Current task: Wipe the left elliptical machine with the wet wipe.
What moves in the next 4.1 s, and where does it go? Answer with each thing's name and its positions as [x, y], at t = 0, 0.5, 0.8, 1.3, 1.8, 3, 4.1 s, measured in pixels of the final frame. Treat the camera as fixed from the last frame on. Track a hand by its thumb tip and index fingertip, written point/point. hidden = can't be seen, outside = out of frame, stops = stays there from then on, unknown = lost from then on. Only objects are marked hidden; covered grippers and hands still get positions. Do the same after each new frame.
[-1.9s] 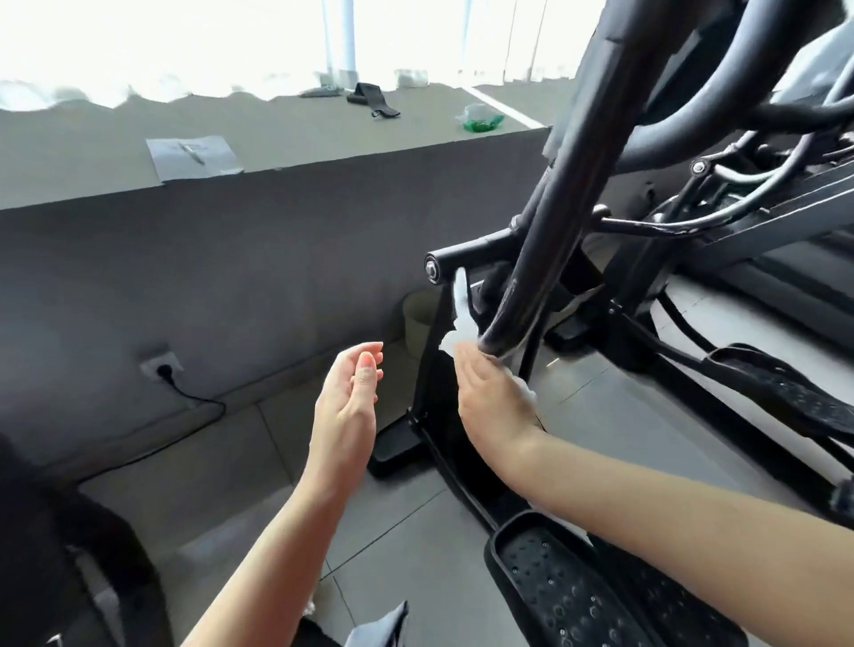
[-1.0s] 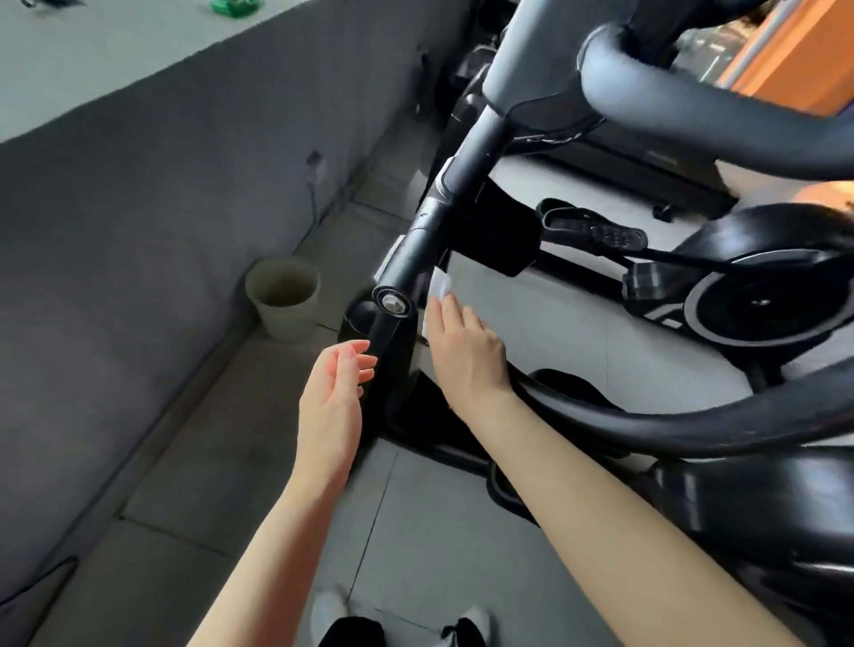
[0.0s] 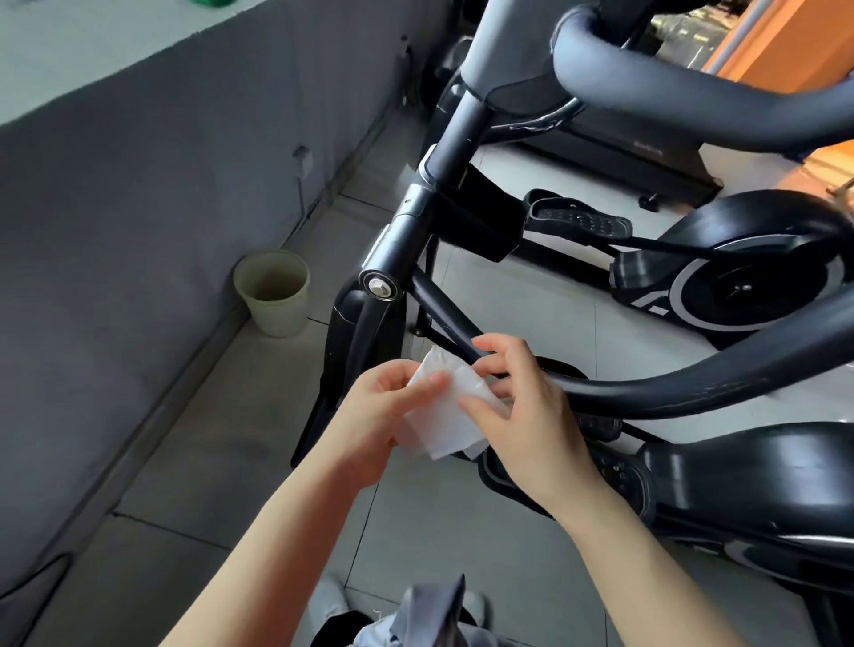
white wet wipe: [446, 404] [461, 310] [510, 355] [638, 377] outside outside [459, 304]
left hand: [450, 373]/[444, 388] [453, 320]/[458, 297] [509, 374]/[524, 345] [634, 377]/[669, 372] outside outside [706, 407]/[690, 361]
right hand: [460, 394]/[468, 342] [531, 449]/[524, 422] [571, 453]/[561, 432] [736, 400]/[752, 352] outside outside [471, 315]/[449, 306]

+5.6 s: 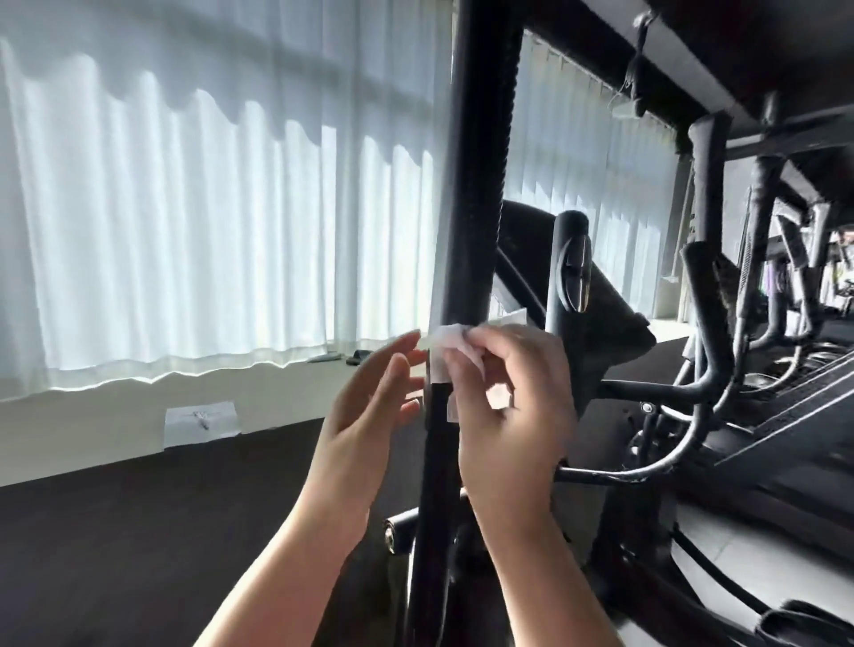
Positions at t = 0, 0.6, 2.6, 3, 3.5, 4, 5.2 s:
white wet wipe: [460, 358] [445, 329] outside [434, 9] outside outside [448, 262]
left hand: [422, 358]/[430, 337] [380, 339]/[440, 345] [420, 212]/[452, 229] [455, 186]/[443, 156] [448, 184]/[446, 135] [450, 155]/[438, 124] [370, 183]/[438, 175]
right hand: [455, 345]/[461, 335] [433, 341]/[430, 343] outside [442, 54]/[451, 75] outside/[454, 11] outside [480, 271]/[448, 252]

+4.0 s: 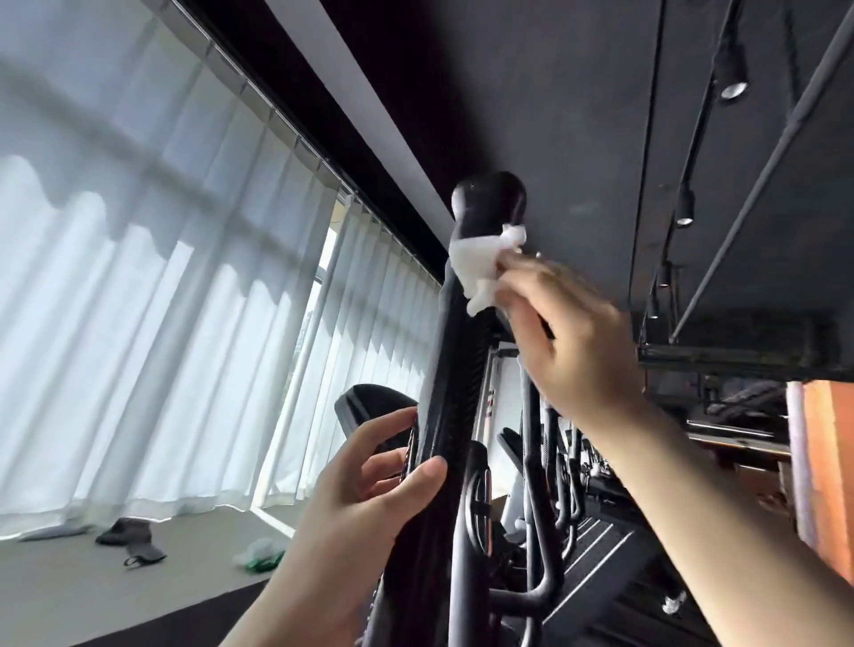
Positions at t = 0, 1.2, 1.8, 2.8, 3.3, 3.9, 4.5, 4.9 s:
white wet wipe: [482, 264] [412, 541] [462, 386] hidden hidden hidden [415, 552] [402, 586]
left hand: [462, 458]/[426, 398] [364, 462]/[417, 444] [395, 460]/[449, 456] unknown
right hand: [505, 281]/[505, 277] [448, 558]/[411, 527] [480, 423]/[479, 380] unknown

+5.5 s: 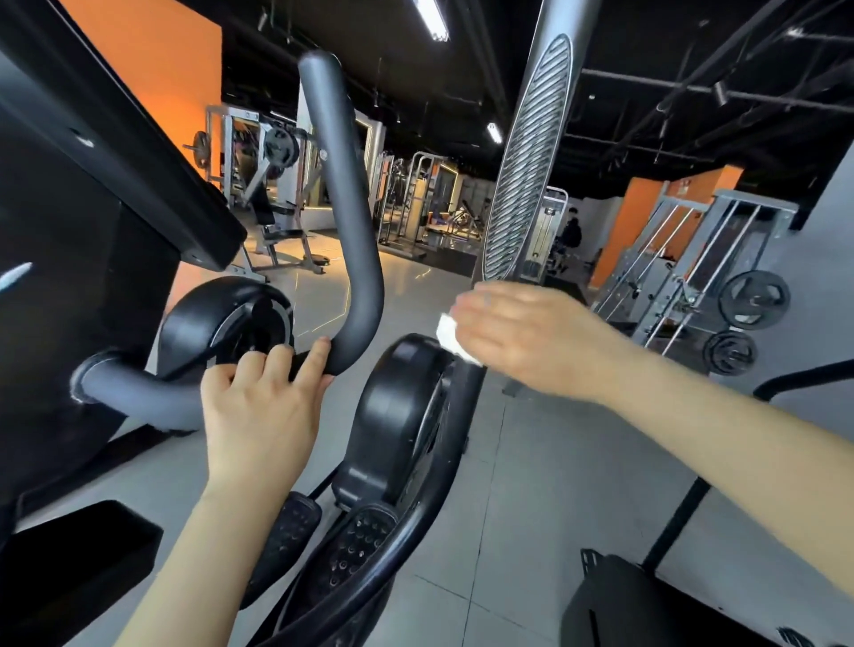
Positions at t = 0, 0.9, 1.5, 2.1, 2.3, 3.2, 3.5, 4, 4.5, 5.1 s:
white wet wipe: [454, 336] [510, 105] outside outside outside outside outside outside outside outside
left hand: [311, 364]/[302, 337] [380, 220]/[385, 152] [369, 98]/[359, 37] [350, 91]/[360, 50] [352, 92]/[361, 54] [348, 77]/[366, 65] [345, 90]/[364, 67] [341, 74]/[365, 61] [379, 61]/outside [374, 78]/[358, 3]
right hand: [485, 321]/[473, 331] [555, 60]/[534, 105] outside outside outside outside outside outside outside outside

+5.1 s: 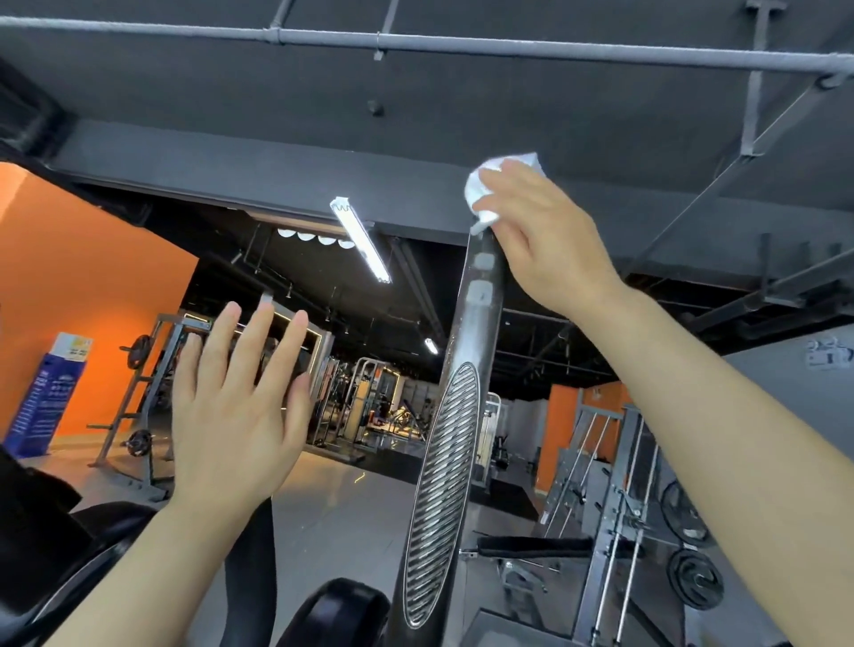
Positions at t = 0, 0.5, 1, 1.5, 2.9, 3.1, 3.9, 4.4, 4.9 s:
white wet wipe: [494, 184] [439, 351] [381, 576] outside hidden outside outside outside outside
left hand: [294, 371]/[288, 313] [285, 385]/[286, 336] [257, 636]/[255, 543] outside unknown
right hand: [507, 219]/[481, 221] [439, 392]/[437, 410] outside outside outside outside outside outside outside

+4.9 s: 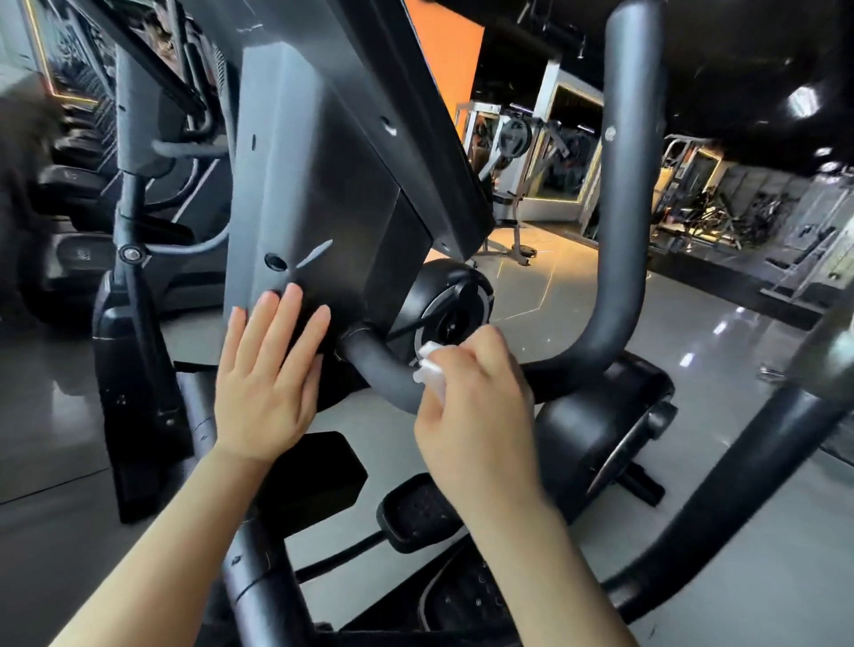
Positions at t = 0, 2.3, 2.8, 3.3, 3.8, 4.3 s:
white wet wipe: [430, 370] [414, 401] [556, 398] [559, 380] [586, 42] [581, 315]
right hand: [438, 387]/[430, 374] [435, 424]/[434, 434] [610, 412]/[583, 419] [568, 424]/[545, 401] [633, 59]/[607, 54] [630, 351]/[618, 358]

